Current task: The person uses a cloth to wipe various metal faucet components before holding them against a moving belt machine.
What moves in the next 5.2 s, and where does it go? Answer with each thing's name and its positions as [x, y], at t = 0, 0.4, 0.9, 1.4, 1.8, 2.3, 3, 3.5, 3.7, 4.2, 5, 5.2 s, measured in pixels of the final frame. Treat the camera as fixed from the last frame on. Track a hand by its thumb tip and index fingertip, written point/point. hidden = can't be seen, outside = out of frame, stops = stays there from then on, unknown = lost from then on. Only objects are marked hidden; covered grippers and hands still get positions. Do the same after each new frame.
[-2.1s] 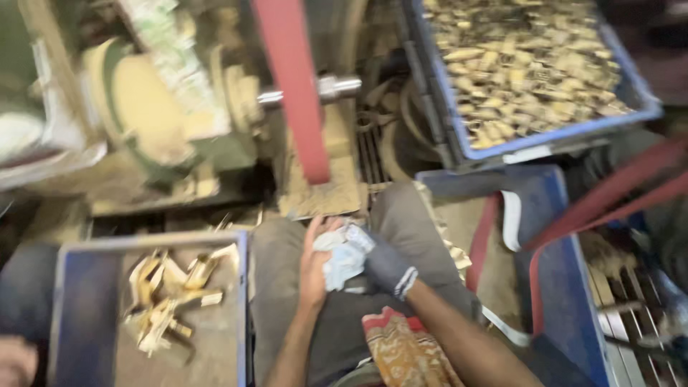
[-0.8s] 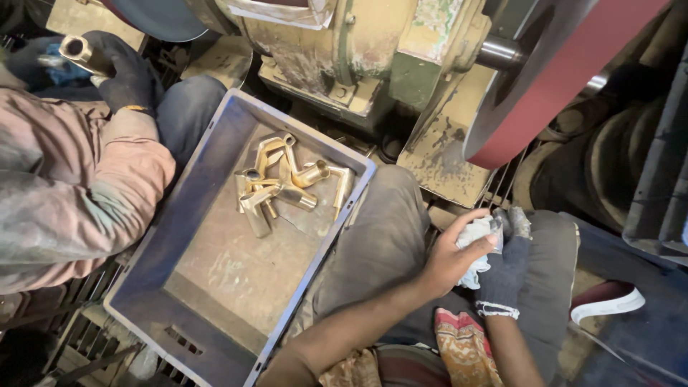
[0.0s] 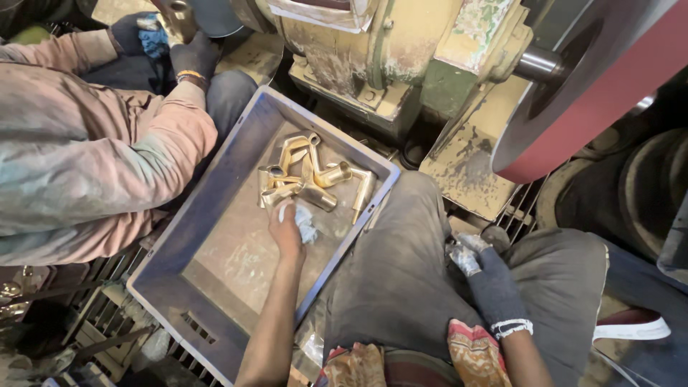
light blue cloth: [302, 223] [318, 213] [310, 223] [327, 244] [453, 276] [429, 216] [438, 219] [498, 227] [501, 217] [502, 213] [496, 222] [495, 220]
brass faucet body with straight spout: [316, 196] [318, 188] [308, 194] [358, 208] [523, 273] [547, 272] [567, 269] [526, 230] [536, 214] [537, 200] [518, 208] [512, 205]
left hand: [292, 205]/[292, 199] [315, 182]/[303, 187] [310, 198]/[302, 200] [350, 231]/[340, 213] [493, 279]/[487, 255] [448, 221]/[433, 202] [448, 234]/[445, 199] [522, 246]/[523, 219] [526, 227]/[525, 205] [530, 212]/[525, 201] [524, 209]/[519, 209] [522, 207]/[517, 212]
right hand: [461, 254]/[464, 238] [457, 258]/[460, 242] [454, 259]/[457, 244] [443, 250]/[451, 227] [443, 252]/[453, 224] [436, 254]/[445, 223] [545, 266]/[566, 239] [522, 245]/[535, 235] [538, 226]/[551, 210] [539, 217]/[551, 210] [538, 219]/[551, 205] [536, 212]/[544, 208]

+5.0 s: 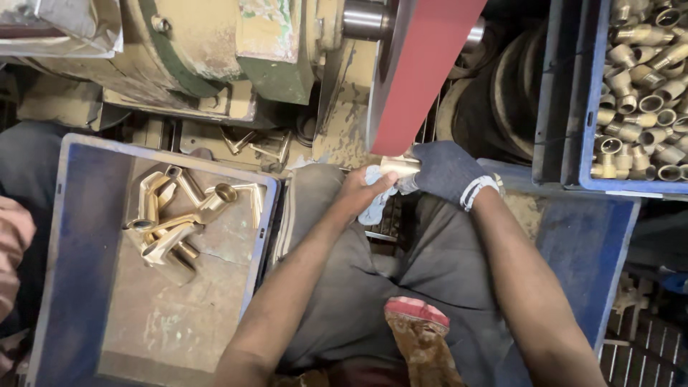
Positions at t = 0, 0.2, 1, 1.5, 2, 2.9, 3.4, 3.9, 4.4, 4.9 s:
light blue cloth: [375, 199] [374, 197] [363, 276] [349, 206] [351, 190] [354, 181] [316, 229] [312, 221] [296, 241] [366, 228]
brass faucet body with straight spout: [399, 166] [395, 164] [415, 264] [392, 179] [385, 163] [385, 155] [407, 229] [420, 241] [424, 239] [407, 224]
left hand: [393, 178]/[393, 174] [392, 176]/[392, 178] [376, 260]/[387, 230] [370, 193]/[364, 170] [356, 160]/[357, 151] [355, 148]/[359, 139] [323, 204]/[325, 187] [324, 219]/[311, 203] [308, 255]/[287, 217] [384, 224]/[384, 191]
right hand: [405, 188]/[415, 165] [405, 175]/[414, 165] [419, 278]/[411, 257] [395, 201]/[414, 172] [382, 182]/[393, 168] [383, 171]/[400, 157] [400, 254]/[420, 224] [412, 262]/[429, 236] [415, 258]/[434, 232] [403, 253]/[422, 227]

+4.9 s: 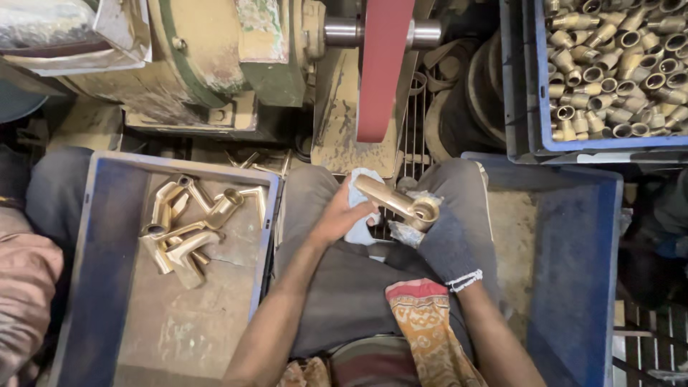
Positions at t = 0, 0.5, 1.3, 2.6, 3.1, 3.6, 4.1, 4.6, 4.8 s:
light blue cloth: [361, 210] [364, 187] [366, 175] [362, 189] [355, 182] [358, 182] [362, 182] [362, 175] [359, 176]
brass faucet body with straight spout: [398, 202] [409, 185] [401, 167] [392, 168] [380, 158] [386, 160] [392, 164] [394, 169] [390, 164]
left hand: [377, 204]/[375, 175] [377, 180]/[380, 164] [376, 159]/[380, 154] [374, 174]/[374, 158] [364, 164]/[363, 152] [368, 163]/[370, 152] [372, 166]/[375, 156] [372, 162]/[371, 145] [369, 159]/[370, 153]
right hand: [396, 228]/[413, 204] [402, 208]/[419, 188] [406, 171]/[401, 160] [388, 190]/[403, 163] [377, 173]/[397, 155] [374, 171]/[390, 154] [374, 172]/[392, 158] [378, 182]/[395, 171] [374, 170]/[390, 158]

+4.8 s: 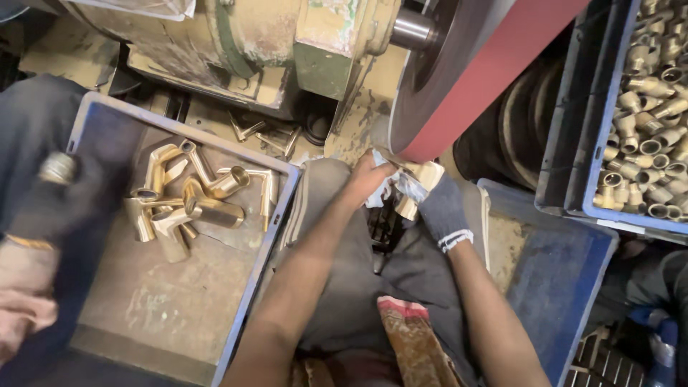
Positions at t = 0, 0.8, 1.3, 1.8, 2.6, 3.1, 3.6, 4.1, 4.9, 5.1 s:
light blue cloth: [380, 183] [367, 227] [360, 192] [360, 186] [365, 202] [362, 179] [364, 175] [372, 195] [380, 174] [380, 166]
brass faucet body with straight spout: [417, 178] [427, 223] [401, 178] [399, 172] [413, 194] [401, 168] [402, 167] [393, 221] [392, 189] [389, 178]
left hand: [394, 167]/[395, 161] [380, 201]/[383, 190] [355, 155]/[359, 155] [350, 151]/[355, 150] [363, 172]/[366, 158] [361, 142]/[363, 149] [364, 139]/[366, 142] [383, 167]/[394, 167] [395, 190]/[395, 167] [394, 188]/[394, 164]
right hand: [403, 184]/[419, 173] [464, 218]/[430, 196] [434, 165]/[403, 174] [425, 160]/[397, 169] [449, 192]/[432, 184] [428, 156]/[403, 165] [434, 155]/[409, 158] [404, 250]/[392, 215] [404, 193]/[396, 176] [397, 175]/[389, 164]

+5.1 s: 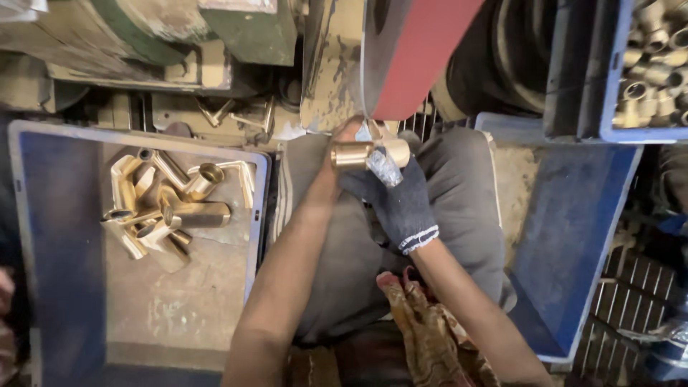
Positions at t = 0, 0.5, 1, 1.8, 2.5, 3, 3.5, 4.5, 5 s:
light blue cloth: [363, 132] [363, 121] [359, 123] [386, 250] [404, 258] [358, 226] [355, 173] [356, 169] [358, 187]
brass faucet body with straight spout: [372, 151] [368, 135] [366, 140] [429, 236] [418, 240] [384, 194] [373, 147] [372, 142] [389, 181]
left hand: [384, 153]/[379, 127] [383, 133]/[378, 110] [378, 132]/[378, 112] [378, 230]/[392, 202] [424, 273]/[415, 216] [408, 204]/[385, 185] [392, 154]/[373, 140] [393, 136]/[382, 123] [389, 183]/[374, 158]
right hand: [374, 158]/[365, 141] [369, 128]/[364, 123] [367, 143]/[363, 131] [433, 252]/[439, 201] [415, 255]/[402, 239] [388, 229]/[396, 208] [377, 182]/[378, 170] [383, 183]/[379, 175] [373, 212]/[385, 183]

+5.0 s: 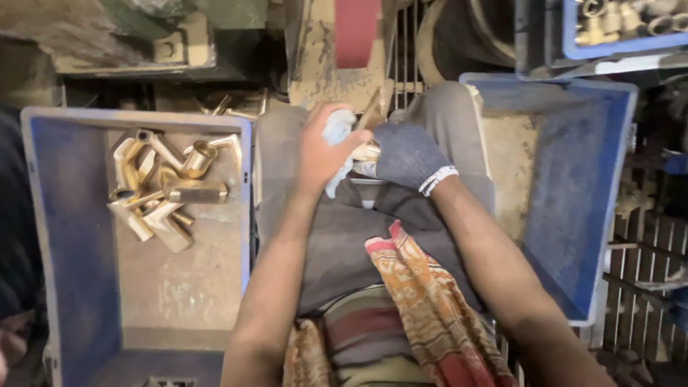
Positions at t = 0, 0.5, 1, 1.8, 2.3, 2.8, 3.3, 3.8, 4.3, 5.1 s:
light blue cloth: [339, 140] [278, 185] [289, 187] [293, 177] [281, 186] [187, 234] [196, 249] [226, 268] [210, 256] [269, 218]
brass faucet body with straight spout: [369, 134] [549, 161] hidden hidden hidden hidden hidden hidden hidden hidden
brass faucet body with curved spout: [165, 224] [165, 224] [165, 224] [165, 224] [165, 224] [165, 224] [167, 218] [196, 240] [226, 221] [435, 188]
left hand: [367, 133]/[351, 110] [257, 159]/[256, 156] [275, 154]/[271, 150] [279, 145]/[275, 140] [315, 190]/[271, 156] [192, 221]/[181, 218] [190, 223]/[160, 230] [213, 250]/[208, 255] [237, 239]/[203, 224] [270, 187]/[244, 174]
right hand: [357, 167]/[368, 140] [549, 163]/[526, 150] [452, 252]/[447, 252] [460, 253]/[457, 251] [542, 135]/[537, 122] [426, 129]/[423, 113] [413, 128]/[418, 108] [415, 140]/[414, 119] [354, 209]/[341, 184] [493, 176]/[422, 189]

